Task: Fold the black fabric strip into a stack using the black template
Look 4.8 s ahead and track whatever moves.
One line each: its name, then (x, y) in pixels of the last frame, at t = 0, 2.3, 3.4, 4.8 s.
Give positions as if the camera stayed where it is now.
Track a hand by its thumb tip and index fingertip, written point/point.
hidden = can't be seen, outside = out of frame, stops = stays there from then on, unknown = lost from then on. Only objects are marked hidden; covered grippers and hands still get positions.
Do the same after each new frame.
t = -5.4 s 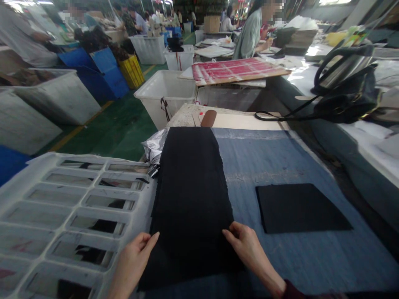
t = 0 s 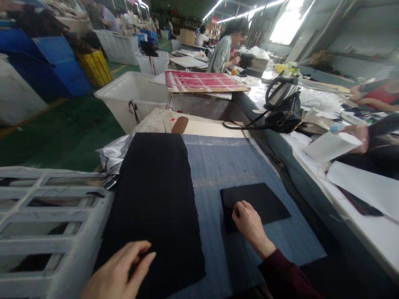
black fabric piece: (256, 205) (146, 279) (150, 267) hidden
right hand: (237, 210)/(235, 213) (177, 255)/(176, 258) (183, 241)/(194, 252) (231, 209)/(233, 212)

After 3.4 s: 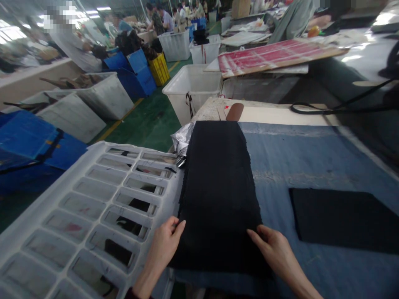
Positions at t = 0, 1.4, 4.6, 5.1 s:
black fabric piece: hidden (368, 222) (221, 267) (216, 249)
left hand: (184, 221)/(180, 230) (233, 231)/(231, 228) (192, 242)/(197, 234) (183, 224)/(175, 237)
right hand: (248, 230)/(260, 245) (311, 215)/(313, 219) (252, 252)/(247, 246) (252, 241)/(261, 257)

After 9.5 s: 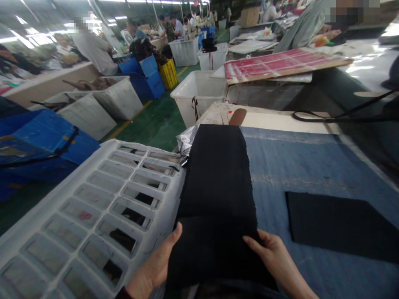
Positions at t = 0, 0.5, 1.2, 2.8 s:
black fabric piece: (217, 253) (213, 241) (213, 240) hidden
left hand: (180, 227)/(193, 222) (184, 219)/(175, 230) (183, 217)/(179, 226) (210, 225)/(203, 217)
right hand: (244, 237)/(240, 241) (244, 230)/(253, 244) (244, 228)/(251, 241) (312, 221)/(308, 223)

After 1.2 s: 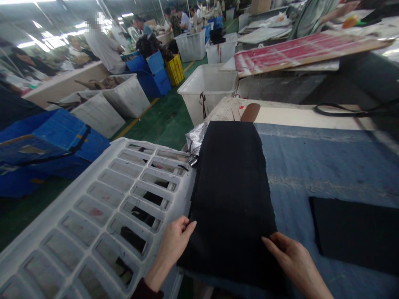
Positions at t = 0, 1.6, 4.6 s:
black fabric piece: hidden outside (233, 298)
left hand: (194, 221)/(190, 231) (225, 234)/(217, 223) unknown
right hand: (263, 238)/(270, 252) (346, 234)/(341, 236) outside

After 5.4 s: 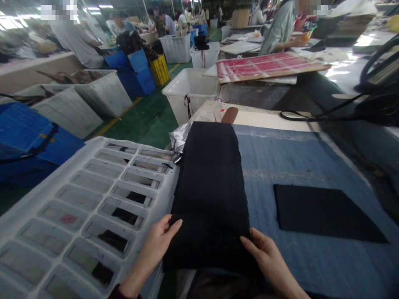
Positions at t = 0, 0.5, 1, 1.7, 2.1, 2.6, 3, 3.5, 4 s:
black fabric piece: (209, 243) (208, 237) (207, 237) (206, 238) (204, 239) (206, 238) (207, 238) (209, 237) (208, 231)
left hand: (181, 222)/(180, 224) (177, 221)/(167, 231) (175, 220)/(168, 230) (178, 220)/(172, 230) stops
right hand: (240, 237)/(240, 239) (238, 231)/(245, 243) (236, 229)/(243, 242) (240, 227)/(246, 239) (241, 227)/(245, 239) (242, 226)/(246, 238) (238, 228)/(244, 241) (242, 227)/(246, 238) (295, 209)/(294, 211)

